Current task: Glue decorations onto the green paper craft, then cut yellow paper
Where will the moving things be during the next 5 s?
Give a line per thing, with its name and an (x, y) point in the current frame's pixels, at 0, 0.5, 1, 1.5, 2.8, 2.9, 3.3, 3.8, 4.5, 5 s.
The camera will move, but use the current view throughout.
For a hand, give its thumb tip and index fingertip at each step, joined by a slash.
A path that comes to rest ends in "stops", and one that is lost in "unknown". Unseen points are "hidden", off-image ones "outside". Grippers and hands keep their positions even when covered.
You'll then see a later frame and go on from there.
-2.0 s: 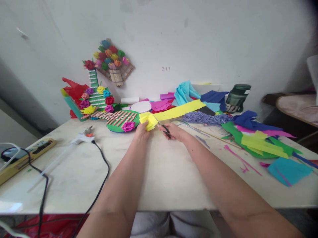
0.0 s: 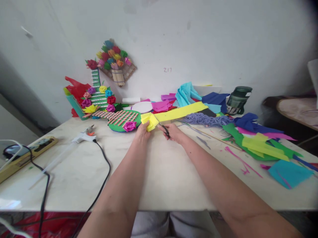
black-handled scissors: (164, 130) (166, 129) (166, 129) (166, 130) (167, 128) (167, 128) (167, 127) (170, 131) (180, 127) (196, 138)
folded yellow crepe paper: (150, 121) (152, 121) (151, 121) (152, 121) (153, 123) (153, 122) (153, 122) (150, 122) (151, 121) (158, 123)
left hand: (149, 121)/(148, 116) (153, 122)/(152, 117) (151, 121)/(151, 117) (152, 122)/(152, 118) (154, 123)/(154, 118) (154, 123)/(154, 118) (154, 124)/(154, 118) (150, 123)/(149, 118) (142, 116)/(150, 114) (144, 115)/(159, 117)
right hand: (157, 126)/(162, 132) (158, 124)/(161, 130) (157, 125)/(163, 131) (158, 124)/(162, 130) (158, 124)/(163, 130) (158, 124)/(164, 130) (158, 125)/(164, 130) (160, 126)/(163, 130) (179, 127)/(182, 125) (163, 124)/(166, 127)

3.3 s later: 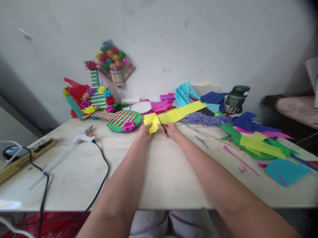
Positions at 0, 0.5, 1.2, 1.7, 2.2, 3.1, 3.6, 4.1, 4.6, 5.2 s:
black-handled scissors: (163, 127) (165, 131) (178, 127) (191, 138) stops
folded yellow crepe paper: (152, 122) (149, 122) (150, 121) (157, 123) (157, 120) (162, 124) (165, 122) (164, 124) (164, 122) (158, 122)
left hand: (152, 123)/(152, 118) (149, 123)/(148, 118) (141, 116)/(149, 114) (143, 115)/(157, 117) (156, 123)/(154, 120) (160, 126)/(159, 123) (158, 126)/(158, 122) (153, 122)/(153, 121) (152, 121)/(152, 121) (150, 121)/(150, 121)
right hand: (156, 125)/(162, 130) (159, 126)/(161, 130) (178, 127)/(180, 125) (161, 123)/(165, 127) (165, 121)/(167, 124) (169, 117)/(176, 122) (177, 115)/(177, 119) unknown

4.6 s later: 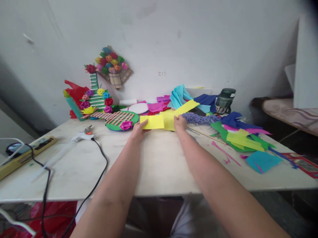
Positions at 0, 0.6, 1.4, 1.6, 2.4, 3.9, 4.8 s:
right hand: (175, 117)/(175, 119) (157, 127)/(154, 122) (156, 122)/(155, 124) (157, 122)/(156, 124) (157, 123)/(157, 123) (159, 121)/(159, 116) (159, 117)/(156, 122)

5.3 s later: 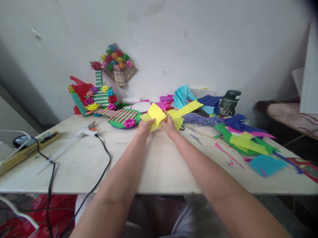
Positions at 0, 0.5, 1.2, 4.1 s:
folded yellow crepe paper: (157, 116) (158, 117) (160, 119) (164, 121)
left hand: (156, 119)/(153, 115) (152, 116)/(151, 114) (150, 117)/(152, 114) (150, 118)/(148, 113)
right hand: (161, 120)/(160, 111) (169, 116)/(167, 114) (176, 116)/(173, 114) (173, 123)/(171, 123)

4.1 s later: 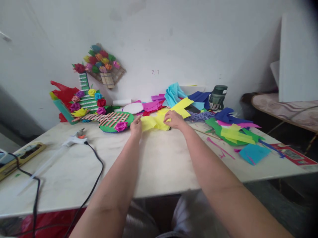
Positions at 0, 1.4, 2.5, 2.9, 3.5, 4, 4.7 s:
right hand: (166, 122)/(164, 123) (167, 124)/(166, 126) (158, 106)/(158, 104) (158, 111)/(158, 108) (168, 117)/(171, 115) (169, 118)/(172, 113) (160, 121)/(160, 120)

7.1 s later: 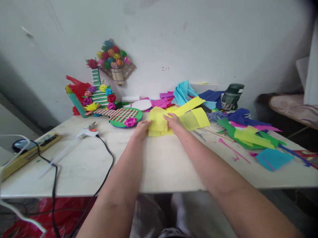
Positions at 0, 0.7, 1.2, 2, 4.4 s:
folded yellow crepe paper: (164, 122) (163, 122) (163, 122) (163, 122) (172, 121)
left hand: (154, 122)/(154, 121) (154, 124)/(154, 118) (153, 124)/(147, 116) (153, 126)/(146, 114) unknown
right hand: (164, 116)/(165, 114) (165, 124)/(166, 116) (165, 125)/(164, 116) (165, 125)/(165, 116) (152, 130)/(154, 124)

